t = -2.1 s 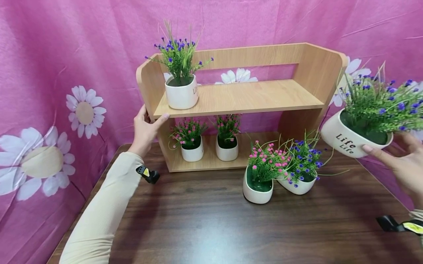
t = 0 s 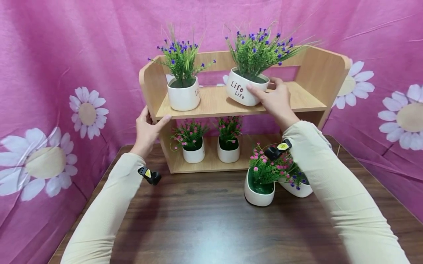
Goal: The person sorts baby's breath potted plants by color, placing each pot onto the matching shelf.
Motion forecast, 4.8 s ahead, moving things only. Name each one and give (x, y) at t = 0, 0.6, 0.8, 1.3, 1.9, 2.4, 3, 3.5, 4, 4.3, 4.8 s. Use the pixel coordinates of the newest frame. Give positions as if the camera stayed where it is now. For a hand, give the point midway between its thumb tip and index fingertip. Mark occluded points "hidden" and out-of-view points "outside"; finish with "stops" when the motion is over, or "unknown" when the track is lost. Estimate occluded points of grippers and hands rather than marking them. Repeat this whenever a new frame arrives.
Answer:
white "Life" pot with purple flowers: (249, 82) (242, 83) (241, 83) (239, 83) stops
right hand: (264, 79) (253, 80) (255, 82) (255, 87) (252, 89) (263, 90) (302, 99) (351, 121) (369, 153) (355, 176) (319, 181)

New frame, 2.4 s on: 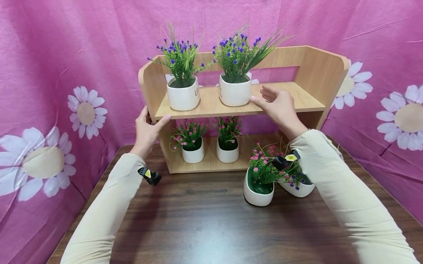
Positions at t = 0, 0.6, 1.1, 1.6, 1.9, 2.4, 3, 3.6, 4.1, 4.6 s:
white pot with purple flowers: (297, 183) (297, 183) (297, 183) (297, 183) (297, 183) (297, 183) (299, 176) (306, 177) (321, 162) (336, 138)
right hand: (263, 90) (301, 99) (350, 121) (367, 153) (353, 176) (318, 181) (312, 181) (319, 180) (339, 170) (356, 148)

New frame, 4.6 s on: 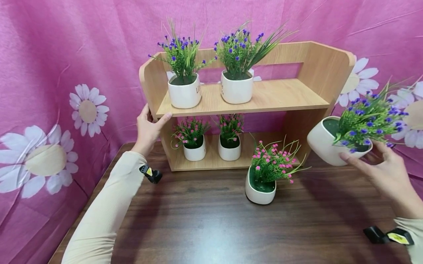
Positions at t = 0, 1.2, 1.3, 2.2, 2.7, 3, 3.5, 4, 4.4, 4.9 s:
white pot with purple flowers: (342, 138) (327, 70) (323, 69) (293, 75) stops
right hand: (361, 147) (338, 74) (334, 72) (306, 71) (302, 74) (302, 74) (302, 76) (309, 80) (316, 95) (322, 124)

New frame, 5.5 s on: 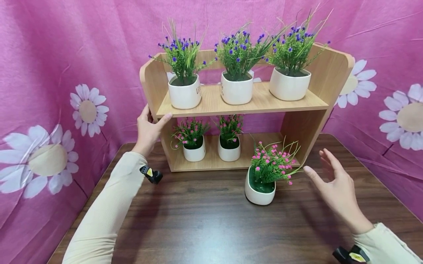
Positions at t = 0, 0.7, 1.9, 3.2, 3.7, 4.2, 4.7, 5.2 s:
white pot with pink flowers: (262, 182) (262, 182) (269, 179) (277, 150) (277, 141) (274, 138) stops
right hand: (323, 159) (285, 189) (281, 185) (287, 154) (286, 142) (283, 138) (281, 142) (282, 143)

